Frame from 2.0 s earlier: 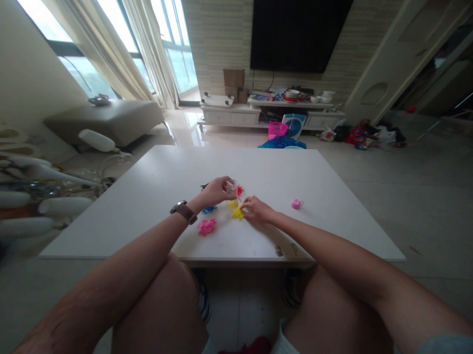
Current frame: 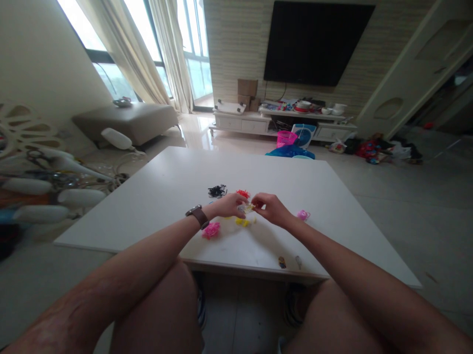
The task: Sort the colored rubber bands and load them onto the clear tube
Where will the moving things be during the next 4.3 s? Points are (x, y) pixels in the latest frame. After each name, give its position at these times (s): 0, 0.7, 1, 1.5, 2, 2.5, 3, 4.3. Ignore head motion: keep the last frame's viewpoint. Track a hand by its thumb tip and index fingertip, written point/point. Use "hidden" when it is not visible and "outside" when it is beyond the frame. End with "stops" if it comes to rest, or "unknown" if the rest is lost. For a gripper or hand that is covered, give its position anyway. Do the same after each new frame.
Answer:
clear bulb-shaped tube: (243, 210) (242, 206) (240, 204) (235, 203) (231, 203) (234, 209) (239, 208) (235, 198)
left hand: (246, 218)/(249, 208) (246, 212)/(246, 205) (245, 210)/(243, 201) (242, 206)/(240, 199) (238, 209)/(239, 200) (238, 217)/(244, 209) (245, 213)/(246, 208) (240, 202)/(240, 196)
right hand: (255, 208)/(252, 208) (262, 208)/(255, 205) (259, 221)/(255, 222) (251, 225)/(248, 221) (249, 222)/(249, 222) (250, 210)/(251, 210) (250, 200)/(249, 204) (295, 191)/(296, 188)

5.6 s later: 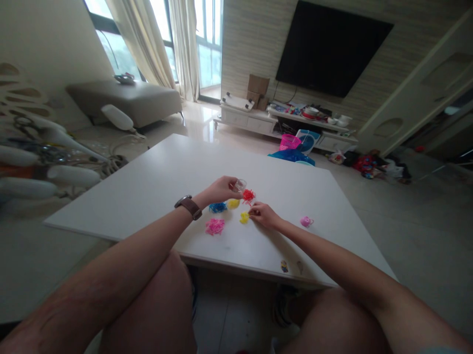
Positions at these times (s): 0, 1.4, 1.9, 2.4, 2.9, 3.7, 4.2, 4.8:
clear bulb-shaped tube: (237, 193) (258, 214) (262, 212) (268, 210) (277, 208) (278, 212) (279, 212) (274, 215)
yellow rubber bands: (245, 217) (245, 217) (245, 217) (245, 217) (245, 217) (245, 218) (250, 207) (276, 203)
left hand: (243, 197)/(242, 191) (266, 222)/(265, 216) (269, 221)/(265, 214) (271, 218)/(271, 202) (252, 207)/(263, 199) (240, 216)/(242, 214) (248, 210)/(246, 211) (273, 202)/(273, 203)
right hand: (251, 217)/(249, 216) (271, 207)/(273, 207) (277, 200)/(276, 203) (271, 207)/(272, 198) (276, 203)/(281, 198) (275, 208)/(279, 202) (276, 209)/(279, 203) (271, 214)/(273, 206)

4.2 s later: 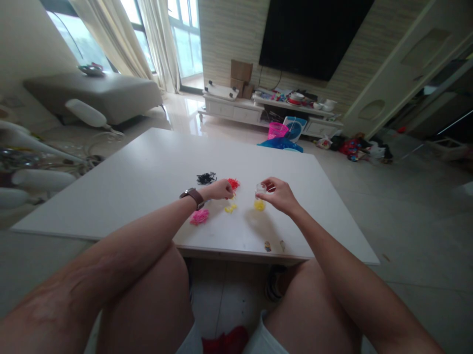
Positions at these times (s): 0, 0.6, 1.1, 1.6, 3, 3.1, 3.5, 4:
yellow rubber bands: (234, 196) (254, 188) (256, 208) (256, 202) (263, 208) stops
left hand: (231, 198)/(230, 200) (252, 187)/(252, 189) (254, 193)/(257, 194) (238, 189)/(240, 190) (240, 194)/(240, 195) (244, 193)/(244, 193) (251, 196)/(252, 195) (249, 195)/(256, 193)
right hand: (256, 194)/(260, 188) (252, 200)/(254, 192) (251, 200)/(253, 194) (255, 192)/(260, 187) (257, 199)/(252, 190) (257, 200)/(251, 191) (253, 203)/(251, 196) (253, 203)/(252, 196)

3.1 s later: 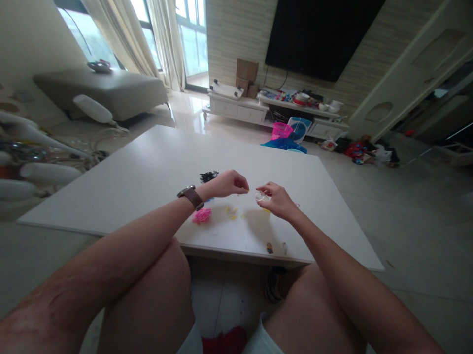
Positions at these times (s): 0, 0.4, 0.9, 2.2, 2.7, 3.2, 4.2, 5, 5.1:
left hand: (247, 193)/(247, 193) (254, 196)/(255, 195) (253, 196)/(259, 193) (226, 220)/(228, 212) (232, 221)/(236, 215) (248, 199)/(247, 200) (256, 189)/(261, 190) (232, 215)/(236, 215) (234, 216)/(238, 215)
right hand: (260, 201)/(254, 191) (256, 203)/(254, 196) (256, 203)/(256, 196) (260, 193)/(264, 186) (261, 195)/(264, 187) (260, 196)/(263, 189) (258, 198)/(259, 190) (263, 191)/(267, 184) (263, 191)/(267, 184)

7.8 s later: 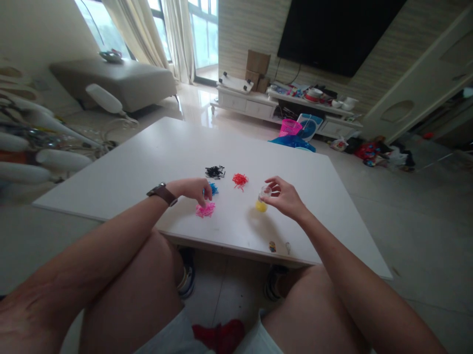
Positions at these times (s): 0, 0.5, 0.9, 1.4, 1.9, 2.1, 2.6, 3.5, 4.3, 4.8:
clear bulb-shaped tube: (263, 199) (263, 200) (263, 202) (259, 208) (255, 209) (257, 209) (256, 211) (257, 209) (254, 196) (257, 197)
yellow rubber bands: (262, 206) (262, 209) (263, 210) (263, 217) (259, 218) (260, 218) (260, 219) (260, 218) (249, 207) (251, 207)
small bunch of pink rubber bands: (207, 206) (211, 206) (219, 194) (237, 185) (250, 192) (250, 195) (250, 202) stops
left hand: (205, 207)/(210, 202) (208, 206)/(211, 205) (220, 196)/(219, 196) (238, 187)/(237, 187) (247, 193)/(249, 193) (249, 196)/(249, 198) (246, 198)/(249, 203) (250, 196)/(251, 198) (238, 177)/(241, 178) (229, 205)/(233, 202)
right hand: (261, 198)/(264, 185) (262, 199)/(265, 186) (260, 200)/(261, 187) (252, 205)/(254, 194) (249, 204)/(255, 192) (249, 205)/(254, 192) (248, 208)/(251, 195) (250, 204)/(254, 192) (256, 193)/(266, 180) (259, 194)/(267, 180)

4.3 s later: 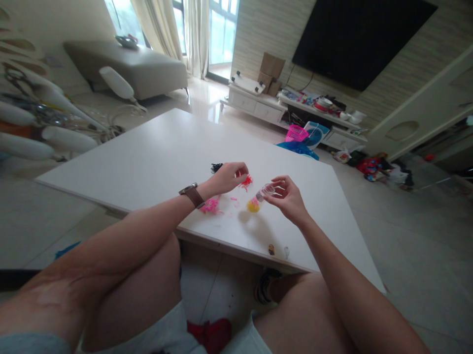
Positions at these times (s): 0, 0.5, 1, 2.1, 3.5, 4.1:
left hand: (245, 176)/(247, 178) (232, 204)/(235, 201) (233, 205)/(237, 208) (261, 198)/(265, 201) (249, 196)/(251, 194) (260, 192)/(264, 188)
right hand: (262, 195)/(273, 183) (265, 196)/(274, 183) (265, 197)/(274, 184) (257, 204)/(258, 193) (261, 201)/(266, 190) (259, 202)/(263, 191)

